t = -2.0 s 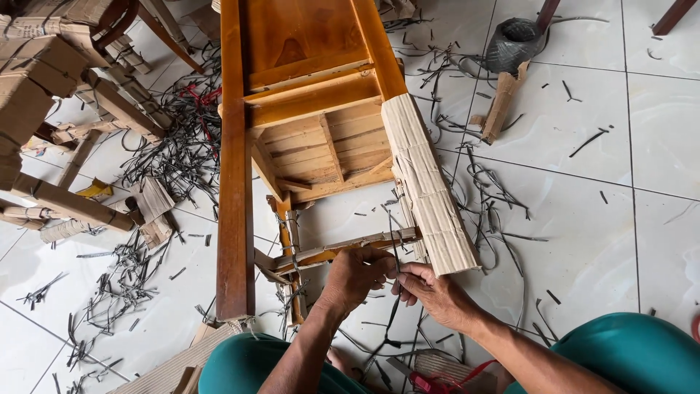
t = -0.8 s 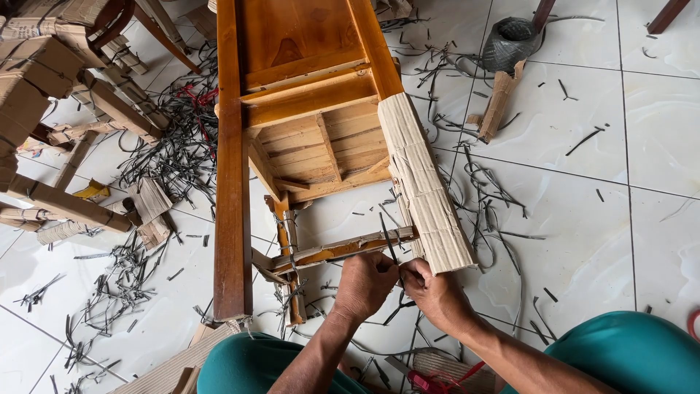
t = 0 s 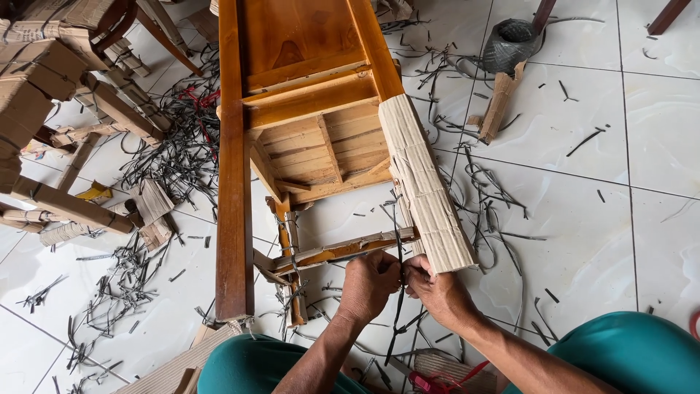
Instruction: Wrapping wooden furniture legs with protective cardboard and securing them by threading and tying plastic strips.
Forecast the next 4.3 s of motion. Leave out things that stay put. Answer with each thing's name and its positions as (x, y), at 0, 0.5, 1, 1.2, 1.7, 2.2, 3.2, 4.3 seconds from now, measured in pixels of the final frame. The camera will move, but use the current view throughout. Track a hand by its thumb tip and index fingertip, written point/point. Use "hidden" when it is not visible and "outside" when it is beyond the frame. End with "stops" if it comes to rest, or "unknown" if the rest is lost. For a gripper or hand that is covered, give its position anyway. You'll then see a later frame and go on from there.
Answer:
dark grey plastic tying strip: (402, 278) (403, 277) (403, 275) (405, 269) (405, 244) (418, 231) (502, 196) (455, 175)
left hand: (397, 270)/(400, 271) (396, 270)/(398, 271) (395, 274)/(395, 272) (391, 267)/(394, 264) (372, 230)/(370, 231) (361, 205)/(359, 208) (449, 207)/(447, 212) (466, 209)/(456, 225)
right hand: (406, 274)/(401, 274) (406, 278)/(403, 275) (409, 274)/(410, 277) (417, 268)/(418, 255) (472, 227)/(473, 226) (523, 185)/(518, 189) (579, 146)/(577, 147) (494, 137)/(491, 128)

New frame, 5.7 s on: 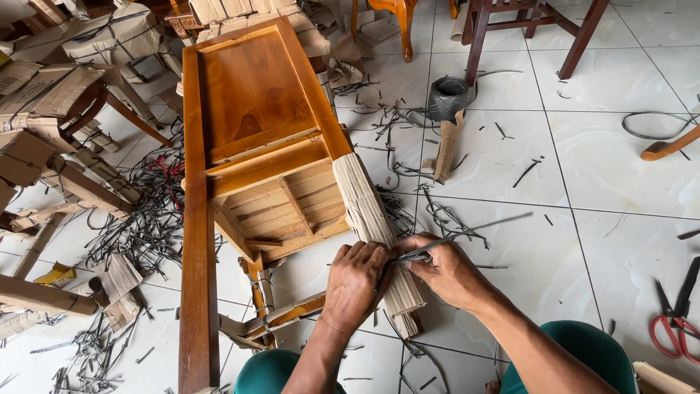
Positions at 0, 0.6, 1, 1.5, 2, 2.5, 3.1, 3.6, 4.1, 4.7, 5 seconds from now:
dark grey plastic tying strip: (405, 256) (385, 252) (383, 253) (384, 254) (386, 252) (385, 256) (379, 255) (379, 256) (373, 260) (367, 263) (361, 266)
left hand: (392, 263)/(390, 258) (394, 257)/(388, 258) (394, 258)/(390, 260) (396, 261)/(390, 259) (398, 259)/(393, 259) (398, 261)/(391, 260) (393, 260)/(388, 256) (393, 260)/(389, 258) (387, 266)/(384, 262) (382, 266)/(379, 266) (373, 268)/(371, 270)
right hand: (409, 265)/(395, 254) (406, 260)/(395, 247) (405, 265)/(398, 252) (406, 256)/(402, 245) (409, 257)/(408, 254) (411, 264)/(417, 259) (414, 267)/(407, 250) (411, 265)/(415, 259) stops

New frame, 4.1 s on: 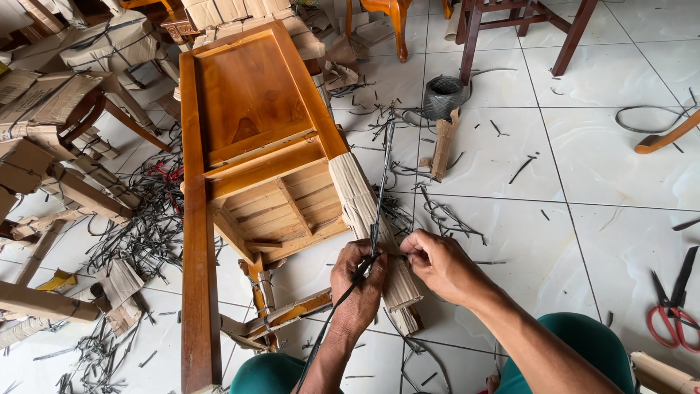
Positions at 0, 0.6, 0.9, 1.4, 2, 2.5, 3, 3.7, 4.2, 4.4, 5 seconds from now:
dark grey plastic tying strip: (371, 256) (365, 259) (359, 263) (356, 269) (356, 260) (359, 262) (382, 248) (381, 247) (390, 253) stops
left hand: (385, 261)/(381, 258) (380, 262)/(376, 262) (371, 264)/(369, 266) (374, 269)/(370, 275) (367, 257)/(367, 263) (368, 264)/(366, 268) (392, 254)/(381, 254) (397, 253)/(389, 266) (388, 265)/(393, 260) (394, 275)/(397, 263) (386, 264)/(387, 266)
right hand: (417, 261)/(410, 253) (406, 254)/(412, 256) (409, 251)/(414, 255) (373, 272)/(382, 280) (388, 253)/(392, 264) (398, 253)/(400, 264) (403, 257)/(404, 267) (394, 267)/(396, 269) (393, 265)/(397, 269) (392, 258)/(396, 263) (400, 258)/(395, 255)

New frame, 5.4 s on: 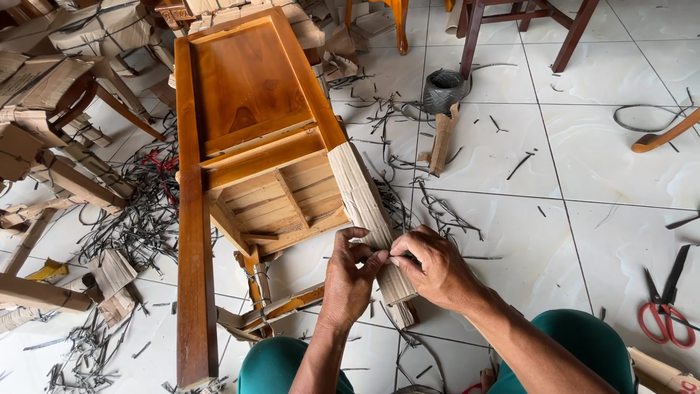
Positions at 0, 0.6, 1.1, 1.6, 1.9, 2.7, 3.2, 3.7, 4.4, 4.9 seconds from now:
dark grey plastic tying strip: (388, 256) (388, 253) (381, 257) (384, 254) (380, 256) (394, 249) (398, 256) (402, 252) (392, 247) (389, 249)
left hand: (386, 254)/(368, 237) (378, 270)/(357, 218) (379, 265)/(353, 228) (380, 264)/(376, 257) (388, 270)/(377, 260) (378, 269)/(373, 272) (372, 270)/(370, 284) (388, 267)/(387, 252) (398, 255)/(390, 254) (388, 250)/(389, 258)
right hand: (397, 257)/(395, 255) (397, 258)/(395, 252) (393, 265)/(386, 254) (397, 258)/(393, 254) (395, 257)/(391, 253) (407, 239)/(414, 244) (412, 240)/(418, 250) (425, 245)/(418, 241) (411, 245)/(407, 241) (412, 240)/(407, 243)

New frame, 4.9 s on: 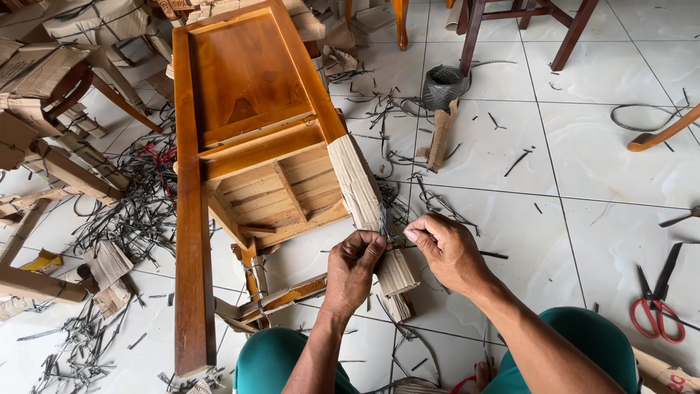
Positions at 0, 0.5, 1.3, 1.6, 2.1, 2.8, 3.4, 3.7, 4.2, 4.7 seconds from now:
dark grey plastic tying strip: (388, 240) (385, 237) (382, 232) (382, 229) (385, 230) (380, 230) (376, 230) (376, 236) (369, 241) (355, 244)
left hand: (387, 240)/(389, 248) (373, 232)/(377, 242) (383, 237)/(382, 247) (379, 235)/(380, 248) (384, 242)/(382, 251) (382, 242)/(380, 249) (379, 240)/(379, 248) (388, 243)/(387, 252) (373, 236)/(375, 246) (361, 254)/(356, 251)
right hand: (412, 231)/(407, 234) (399, 243)/(399, 236) (396, 238)/(400, 222) (390, 269)/(392, 251) (396, 255)/(399, 256) (400, 252)/(392, 251) (398, 256)/(400, 256) (417, 272)/(421, 265) (393, 379)/(395, 381) outside

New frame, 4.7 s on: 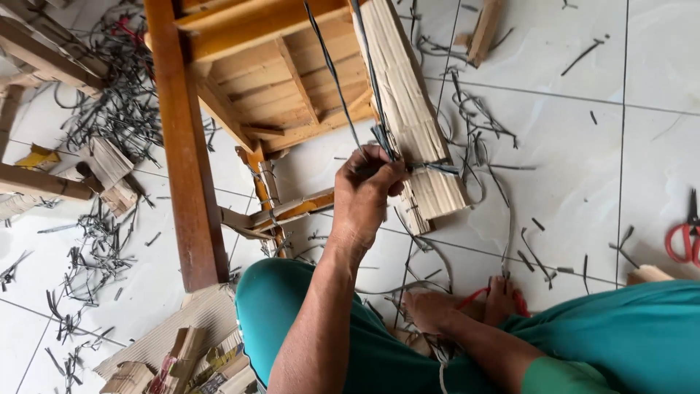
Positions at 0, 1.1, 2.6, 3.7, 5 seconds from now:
dark grey plastic tying strip: (392, 155) (409, 154) (403, 160) (399, 157) (428, 144)
red-handled knife: hidden (502, 195) (446, 163) (462, 132) (461, 290)
left hand: (398, 168)/(392, 164) (408, 155)/(406, 156) (412, 162)/(411, 156) (407, 163)/(410, 167) (424, 154)/(426, 147)
right hand: (415, 313)/(415, 306) (500, 222)/(498, 229) (460, 174)/(455, 153) (459, 143)/(463, 135) (447, 93)/(432, 96)

